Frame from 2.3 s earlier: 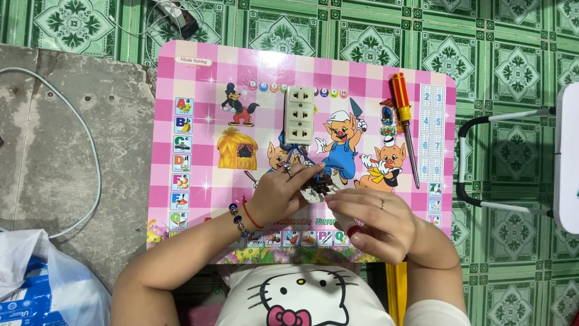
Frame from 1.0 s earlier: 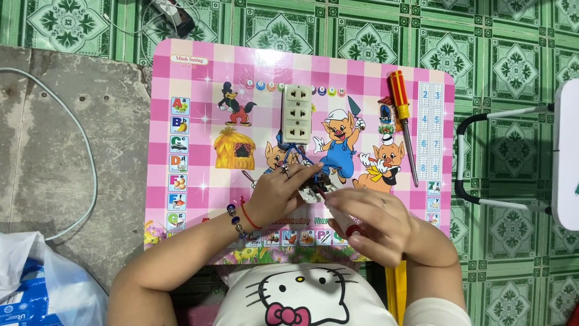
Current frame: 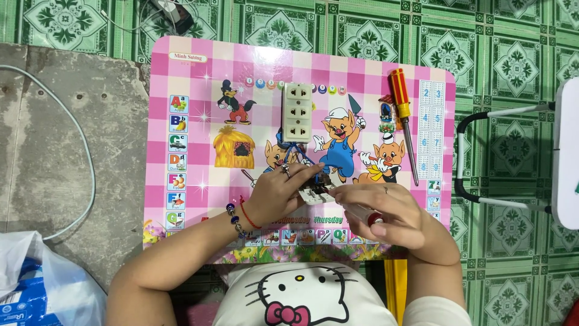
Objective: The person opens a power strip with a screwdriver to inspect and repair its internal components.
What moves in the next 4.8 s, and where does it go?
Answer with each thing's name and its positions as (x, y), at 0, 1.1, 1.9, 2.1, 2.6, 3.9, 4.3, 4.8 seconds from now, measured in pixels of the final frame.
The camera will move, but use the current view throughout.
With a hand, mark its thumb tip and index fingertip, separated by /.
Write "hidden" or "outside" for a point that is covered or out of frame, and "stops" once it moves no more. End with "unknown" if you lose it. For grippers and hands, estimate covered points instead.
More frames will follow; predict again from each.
clear tester screwdriver with red cap: (356, 208) (343, 216) (341, 215) (344, 213) (341, 213) (344, 207) (336, 222) (345, 213)
right hand: (339, 220)/(367, 235) (334, 210)/(359, 225) (334, 212)/(356, 226) (335, 211)/(357, 226) (327, 210)/(345, 225) (341, 241)/(335, 231) (344, 246)/(342, 261) (345, 218)/(349, 230)

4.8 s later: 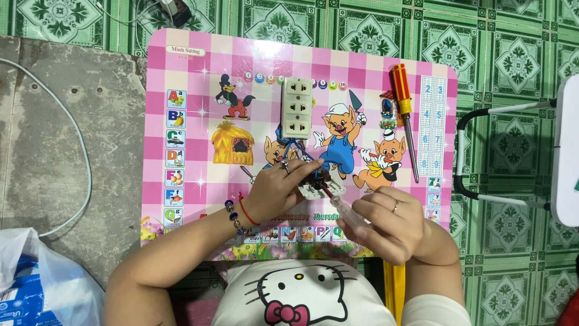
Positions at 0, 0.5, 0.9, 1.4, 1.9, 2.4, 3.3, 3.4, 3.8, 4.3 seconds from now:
clear tester screwdriver with red cap: (346, 211) (350, 208) (358, 206) (358, 198) (356, 198) (352, 206) (348, 209) (348, 211) (352, 209) (356, 203)
right hand: (346, 216)/(351, 228) (349, 217)/(354, 224) (366, 218)/(377, 215) (362, 208)/(373, 204) (358, 208)/(367, 207) (344, 214)/(353, 219) (345, 212)/(349, 218) (354, 220)/(356, 226) (351, 229)/(350, 228) (361, 240)/(355, 231)

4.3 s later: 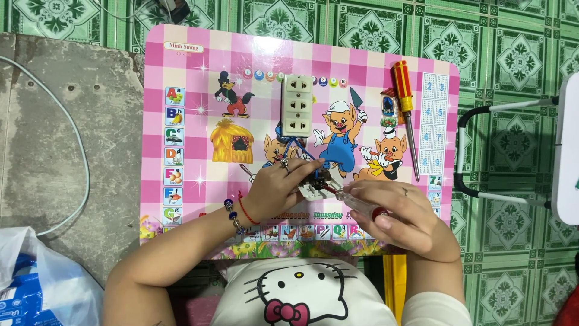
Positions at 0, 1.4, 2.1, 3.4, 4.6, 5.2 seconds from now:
clear tester screwdriver with red cap: (356, 203) (338, 222) (338, 221) (312, 196) (361, 203) (361, 203)
left hand: (310, 188)/(320, 163) (293, 185)/(320, 162) (291, 185)/(319, 161) (307, 186)/(320, 164) stops
right hand: (361, 240)/(355, 231) (340, 253)/(334, 219) (349, 250)/(335, 211) (335, 212)/(325, 214) (352, 212)/(361, 208) (354, 212)/(361, 208)

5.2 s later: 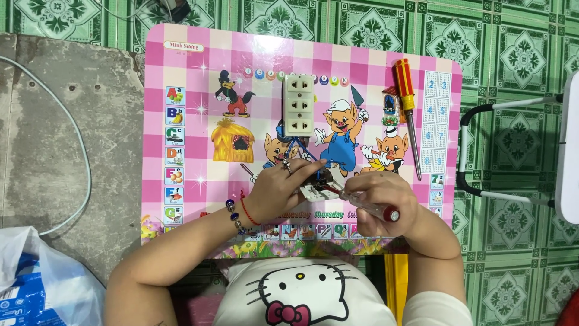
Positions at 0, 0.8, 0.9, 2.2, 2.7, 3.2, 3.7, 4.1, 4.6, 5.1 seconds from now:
clear tester screwdriver with red cap: (364, 202) (365, 208) (365, 208) (362, 210) (362, 208) (357, 212) (362, 190) (337, 191) hidden hidden
right hand: (356, 211)/(363, 206) (363, 220)/(371, 215) (361, 220)/(369, 215) (355, 223)/(369, 232) (351, 215)/(370, 225) (343, 218)/(356, 212) (349, 190)/(341, 175) (331, 186)/(330, 185) (334, 188)/(324, 183) (336, 192)/(323, 184)

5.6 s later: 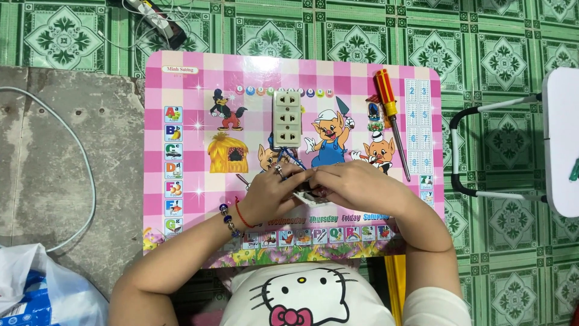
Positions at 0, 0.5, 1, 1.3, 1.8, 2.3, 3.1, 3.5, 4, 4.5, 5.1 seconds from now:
left hand: (306, 197)/(311, 175) (307, 199)/(309, 179) (310, 199)/(311, 173) (315, 208)/(311, 176) (313, 206)/(309, 168) (309, 214)/(308, 156) (309, 202)/(304, 159) (312, 210)/(301, 161) stops
right hand: (328, 192)/(314, 182) (324, 193)/(311, 191) (319, 189)/(313, 190) (313, 192)/(306, 190) (308, 186)/(304, 184) (307, 187)/(301, 185) (306, 190)/(302, 187) (302, 194)/(299, 190) (303, 191)/(299, 188) (303, 191)/(299, 188) (308, 178)/(304, 180)

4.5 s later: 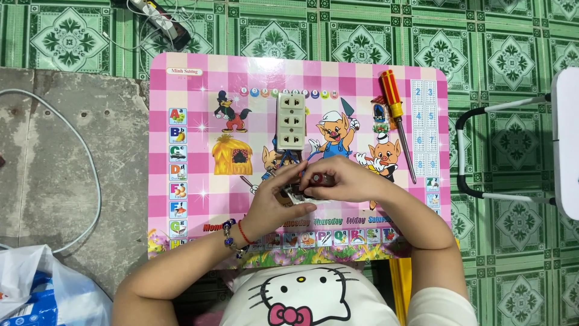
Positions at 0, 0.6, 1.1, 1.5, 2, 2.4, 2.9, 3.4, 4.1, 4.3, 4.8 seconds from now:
clear tester screwdriver with red cap: (318, 179) (324, 170) (364, 182) (338, 166) (374, 201) (380, 198) (378, 200) (352, 220) (341, 223) stops
left hand: (315, 209)/(305, 162) (314, 210)/(305, 163) (315, 212)/(307, 165) (315, 212)/(310, 169) (315, 218)/(309, 174) (318, 217)/(312, 174) (317, 220)/(310, 175) (320, 229)/(312, 180) (321, 227)/(312, 180) stops
right hand: (307, 193)/(303, 190) (312, 181)/(307, 183) (348, 195)/(356, 177) (325, 170)/(325, 164) (357, 210)/(357, 202) (362, 205)/(363, 200) (356, 193)/(357, 186) (337, 224)/(337, 214) (325, 223)/(324, 215) (324, 219)/(323, 214) (323, 214)/(330, 205)

